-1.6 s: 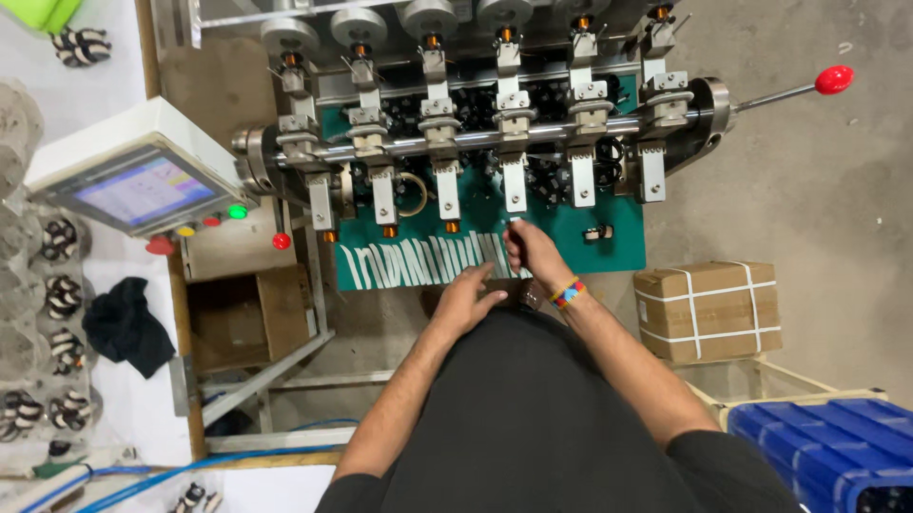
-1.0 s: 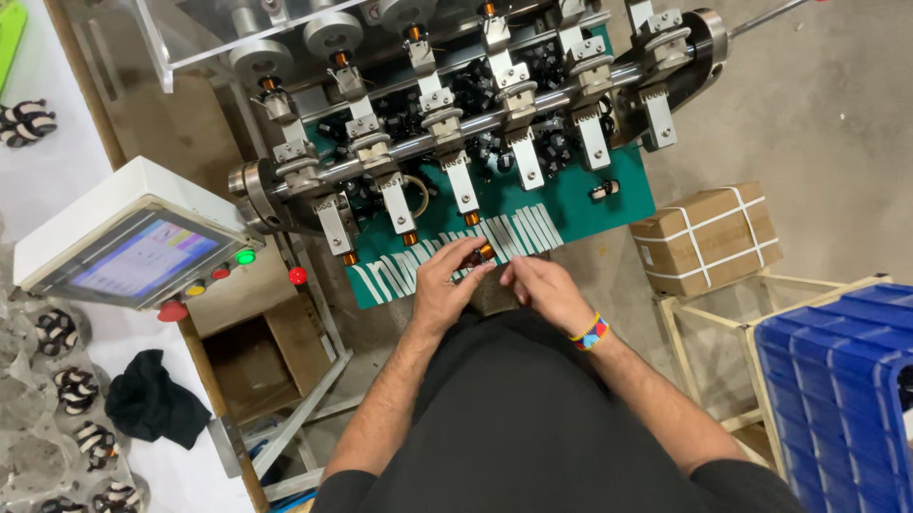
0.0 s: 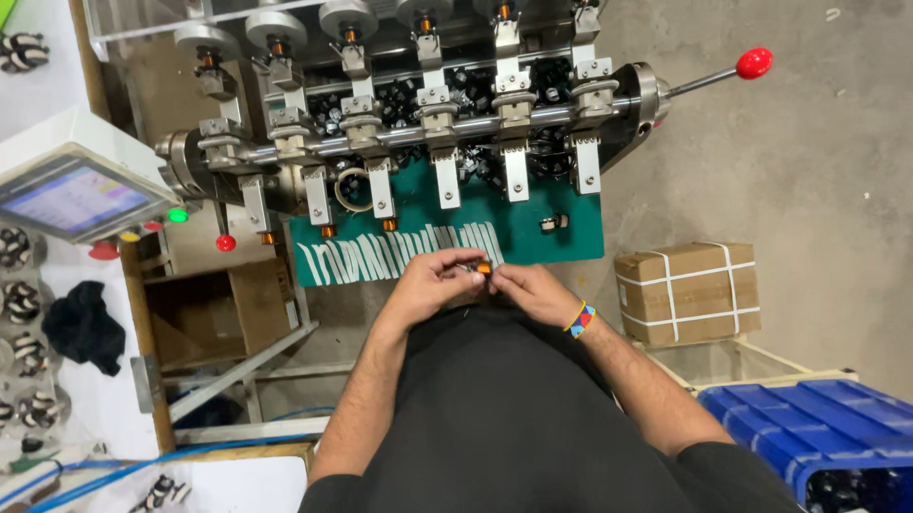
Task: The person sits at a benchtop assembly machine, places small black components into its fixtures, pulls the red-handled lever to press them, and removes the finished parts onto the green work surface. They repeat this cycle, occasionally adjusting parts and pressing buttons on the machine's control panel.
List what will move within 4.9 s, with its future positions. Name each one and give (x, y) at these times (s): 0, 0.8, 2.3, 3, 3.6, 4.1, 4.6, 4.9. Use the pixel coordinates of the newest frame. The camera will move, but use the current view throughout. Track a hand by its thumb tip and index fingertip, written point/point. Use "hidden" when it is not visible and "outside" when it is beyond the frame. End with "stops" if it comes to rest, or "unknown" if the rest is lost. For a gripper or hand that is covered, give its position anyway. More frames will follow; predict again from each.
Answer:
copper coil on black bobbin: (481, 268) (436, 266) (413, 289) (504, 266) (528, 246) (532, 224) stops
copper coil on black bobbin: (388, 224) (388, 224) (388, 224) (388, 224) (388, 224) (388, 224) (380, 289) (365, 289)
white tape strip: (495, 241) (495, 241) (412, 287) (507, 271) hidden hidden hidden hidden
left hand: (478, 282)/(483, 259) (441, 278)/(435, 254) (412, 283)/(430, 278) (508, 286)/(504, 239) (405, 215)/(388, 210) (369, 243)/(370, 243) (393, 290)/(399, 270) (394, 299)/(402, 274)
right hand: (493, 277)/(490, 284) (491, 229)/(492, 216) (439, 284)/(435, 276) (516, 263)/(515, 258) (527, 246)/(532, 238) (449, 254)/(448, 234) (428, 275)/(426, 304) (422, 266)/(421, 298)

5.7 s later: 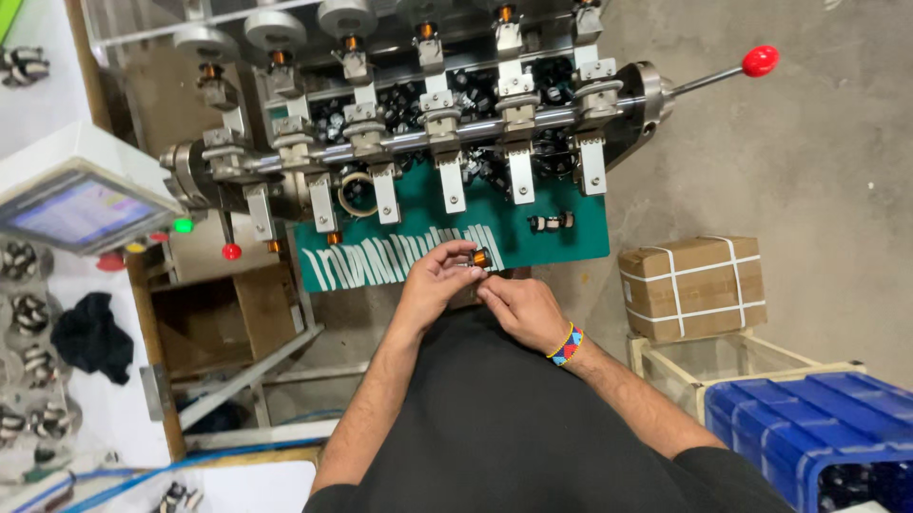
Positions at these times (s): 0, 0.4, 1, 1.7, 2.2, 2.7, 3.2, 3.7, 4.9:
copper coil on black bobbin: (478, 258) (435, 267) (395, 270) (378, 281) (399, 303) (462, 277) (492, 282) (515, 256) (530, 233)
copper coil on black bobbin: (334, 237) (334, 237) (334, 237) (334, 237) (334, 237) (334, 237) (334, 237) (334, 237) (339, 285)
white tape strip: (494, 247) (494, 247) (424, 285) (416, 290) (423, 302) (471, 278) (496, 284) hidden hidden
left hand: (476, 274)/(475, 249) (435, 278)/(430, 261) (422, 283)/(417, 247) (406, 286)/(413, 264) (415, 306)/(425, 285) (472, 291)/(470, 246) (490, 281)/(492, 269) (413, 256)/(411, 253) (368, 284)/(368, 270)
right hand: (484, 293)/(486, 295) (489, 246)/(490, 231) (437, 277)/(435, 262) (433, 309)/(435, 307) (439, 277)/(441, 258) (478, 270)/(481, 264) (500, 294)/(491, 271) (522, 258)/(524, 247) (393, 268)/(386, 296)

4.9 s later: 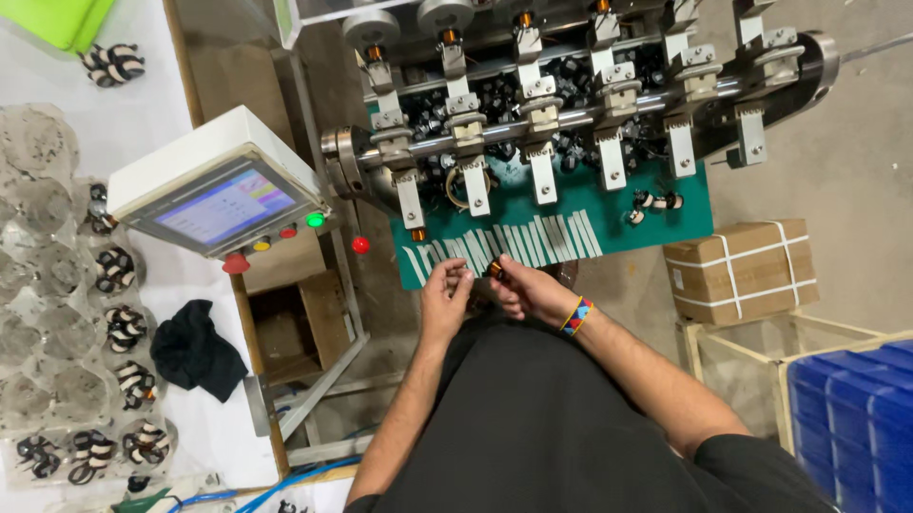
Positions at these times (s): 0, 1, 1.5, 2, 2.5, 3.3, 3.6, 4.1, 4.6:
copper coil on black bobbin: (495, 268) (650, 252) (616, 230) (544, 259) (566, 259) (596, 263) (625, 252) (646, 252) (628, 237)
white tape strip: (591, 232) (591, 232) (591, 232) (582, 234) (554, 291) (578, 266) (599, 253) (617, 259) hidden
left hand: (478, 275)/(474, 261) (591, 261)/(590, 242) (567, 254)/(562, 237) (525, 276)/(513, 255) (545, 281)/(549, 249) (543, 264)/(559, 255) (586, 271)/(586, 236) (604, 274)/(596, 249) (450, 222)/(431, 221)
right hand: (505, 257)/(498, 286) (630, 239)/(625, 245) (596, 283)/(590, 284) (575, 218)/(575, 212) (555, 272)/(556, 254) (586, 258)/(586, 251) (615, 244)/(610, 218) (632, 262)/(625, 245) (616, 243)/(621, 229)

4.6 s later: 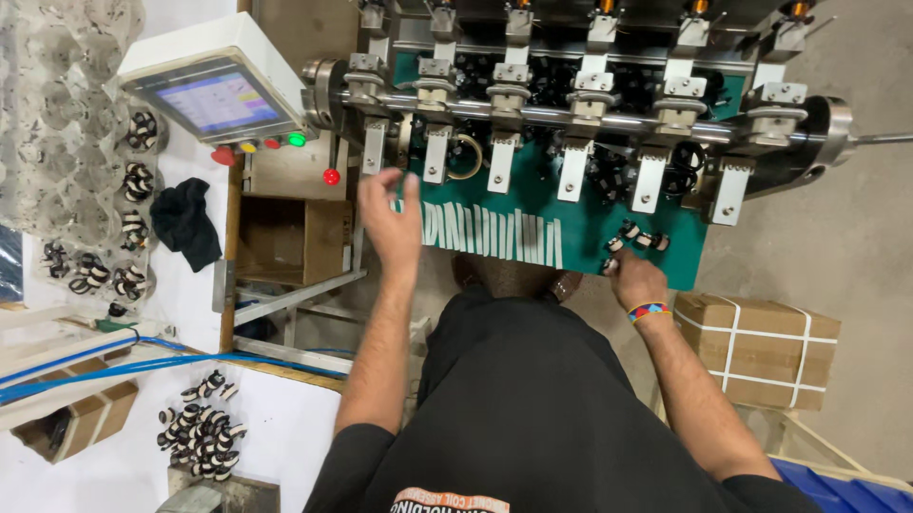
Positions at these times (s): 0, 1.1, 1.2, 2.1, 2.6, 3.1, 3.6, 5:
copper coil on black bobbin: (611, 265) (622, 237) stops
copper coil on black bobbin: hidden (405, 246) (402, 261) (547, 253) (505, 248) (465, 239) (492, 253) (583, 271)
white tape strip: (558, 244) (558, 244) (558, 244) (558, 244) (558, 244) (550, 236) (499, 294) hidden
left hand: (423, 186)/(407, 180) (406, 256)/(406, 229) (421, 274)/(430, 244) (533, 266)/(538, 243) (500, 260)/(495, 239) (475, 255)/(471, 230) (492, 271)/(505, 248) (568, 283)/(569, 274)
right hand: (607, 269)/(618, 257) (442, 238)/(436, 263) (455, 250)/(451, 277) (550, 271)/(554, 274) (548, 264)/(547, 246) (540, 258)/(542, 256) (504, 268)/(522, 246) (584, 295)/(586, 274)

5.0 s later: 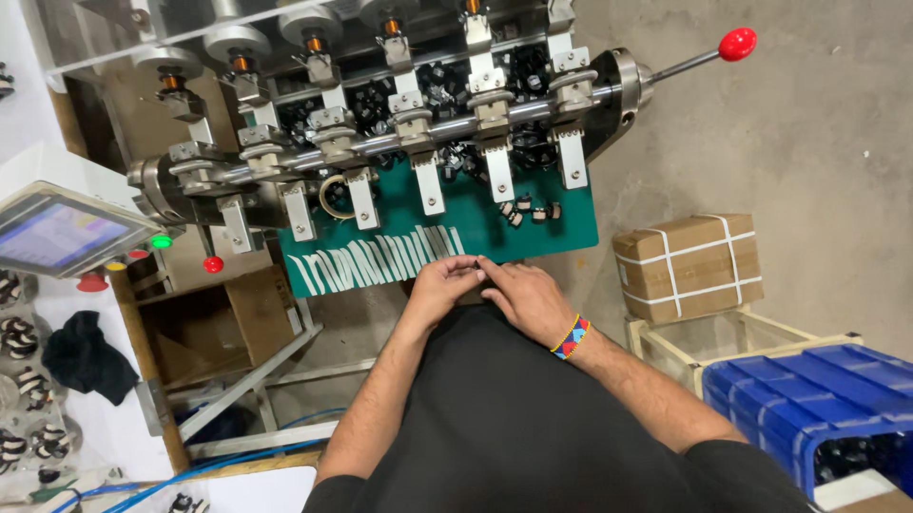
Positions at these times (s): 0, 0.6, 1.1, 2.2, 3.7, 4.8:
copper coil on black bobbin: (478, 268) (527, 224) stops
empty black bobbin: hidden hidden hidden hidden (525, 249) (568, 196)
left hand: (482, 278)/(483, 268) (472, 193)/(444, 164) (469, 191)/(463, 162) (453, 181)/(464, 185) (509, 238)/(512, 251) (492, 246)/(495, 244)
right hand: (491, 288)/(486, 267) (537, 271)/(543, 254) (571, 347)/(572, 346) (552, 336)/(553, 335) (527, 255)/(521, 233) (561, 200)/(554, 197)

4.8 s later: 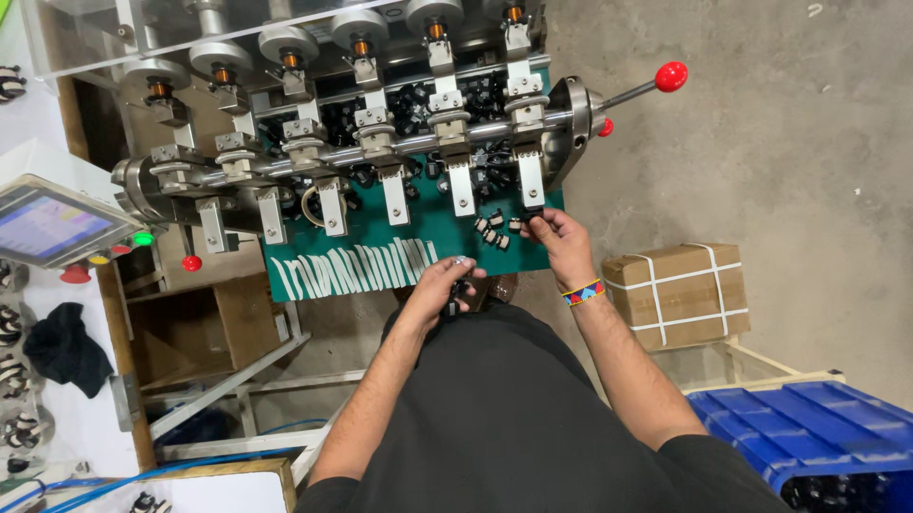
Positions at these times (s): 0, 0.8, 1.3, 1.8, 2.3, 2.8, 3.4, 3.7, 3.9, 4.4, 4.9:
empty black bobbin: hidden (459, 269) (474, 223) (474, 224) (474, 224) (474, 224) (474, 224) (474, 224) (474, 224) (474, 224) hidden
empty black bobbin: hidden hidden (423, 255) (410, 260) (409, 231) stops
empty black bobbin: hidden hidden hidden hidden hidden (372, 270) (375, 251) (377, 242) stops
empty black bobbin: hidden hidden hidden hidden hidden hidden (373, 304) (372, 292) (365, 285) (364, 280) (354, 247)
left hand: (466, 262)/(472, 261) (458, 258)/(467, 245) (436, 261)/(446, 254) (435, 268)/(431, 245) (396, 258)/(403, 250) (396, 277)/(393, 256) (365, 277)/(374, 273) (355, 285)/(369, 278) (342, 273)/(358, 270) (330, 269)/(355, 259) (324, 289)/(336, 289)
right hand: (535, 220)/(529, 217) (476, 272)/(470, 258) (489, 227)/(487, 225) (449, 263)/(441, 264) (443, 244)/(446, 238) (440, 247)/(433, 249) (396, 260)/(399, 251) (397, 250)/(403, 244) (398, 247)/(405, 242) (349, 294)/(352, 275) (338, 256)/(339, 253)

